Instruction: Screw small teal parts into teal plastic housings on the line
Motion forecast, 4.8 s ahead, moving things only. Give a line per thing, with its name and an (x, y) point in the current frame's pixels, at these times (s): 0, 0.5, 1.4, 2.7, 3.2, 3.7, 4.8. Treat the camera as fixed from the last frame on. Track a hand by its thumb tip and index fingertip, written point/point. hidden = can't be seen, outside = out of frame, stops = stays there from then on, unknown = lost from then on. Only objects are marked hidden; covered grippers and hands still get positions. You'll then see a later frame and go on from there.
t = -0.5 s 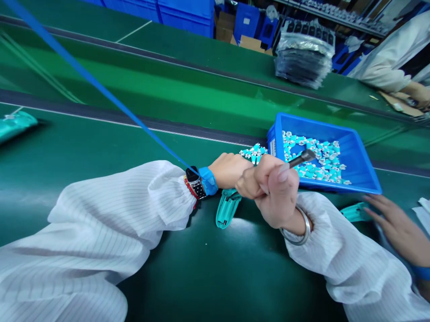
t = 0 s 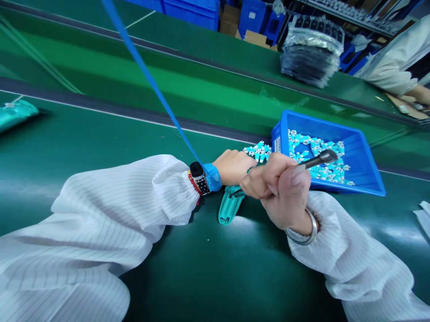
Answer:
thin metal hand tool: (302, 165) (297, 178) (301, 167) (272, 222) (267, 221) (262, 220) (302, 137)
teal plastic housing: (232, 199) (230, 200) (228, 201) hidden hidden (227, 200) (221, 193)
right hand: (292, 167)/(278, 196) (281, 185)/(269, 202) (298, 168)/(288, 195) (255, 227)/(261, 236) unknown

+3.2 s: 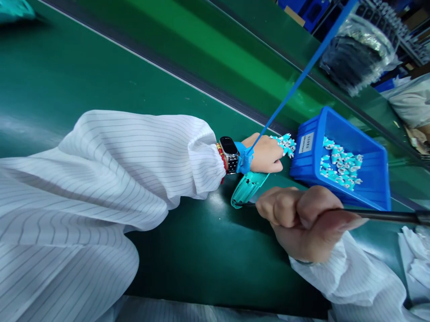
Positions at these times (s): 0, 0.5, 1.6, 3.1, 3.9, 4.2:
thin metal hand tool: (354, 218) (347, 215) (332, 140) (388, 170) (372, 174) (364, 176)
teal plastic housing: hidden (251, 184) (247, 172) (261, 185) (261, 178) (259, 189)
small teal and white part: hidden hidden hidden (369, 197) (346, 183) hidden

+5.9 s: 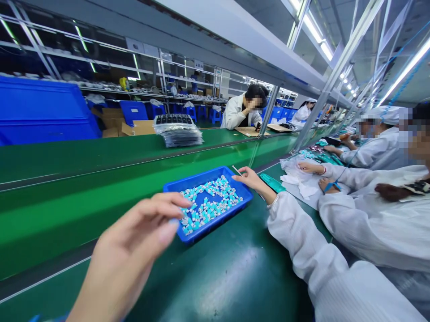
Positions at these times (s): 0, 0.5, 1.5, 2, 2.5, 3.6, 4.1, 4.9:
thin metal hand tool: (238, 172) hidden hidden hidden (221, 189) (152, 259) (153, 276) (156, 266)
blue tray of small parts: (208, 201) (209, 199) (226, 198) (221, 200) stops
right hand: (239, 173)/(238, 174) (235, 173)/(235, 172) (242, 182)/(241, 176) unknown

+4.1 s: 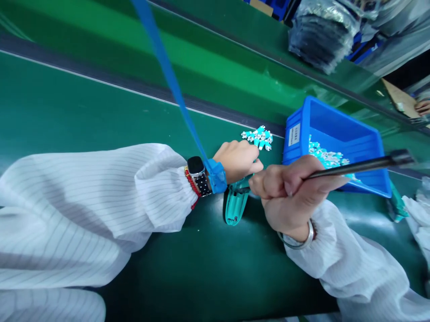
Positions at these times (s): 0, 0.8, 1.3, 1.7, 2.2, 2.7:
thin metal hand tool: (336, 171) (330, 162) (324, 165) (328, 199) (323, 227) (316, 237)
right hand: (337, 173)/(292, 196) (362, 151)/(310, 188) (363, 145)/(313, 188) (357, 193)/(304, 208) (341, 240)/(295, 247) (330, 251)/(283, 255)

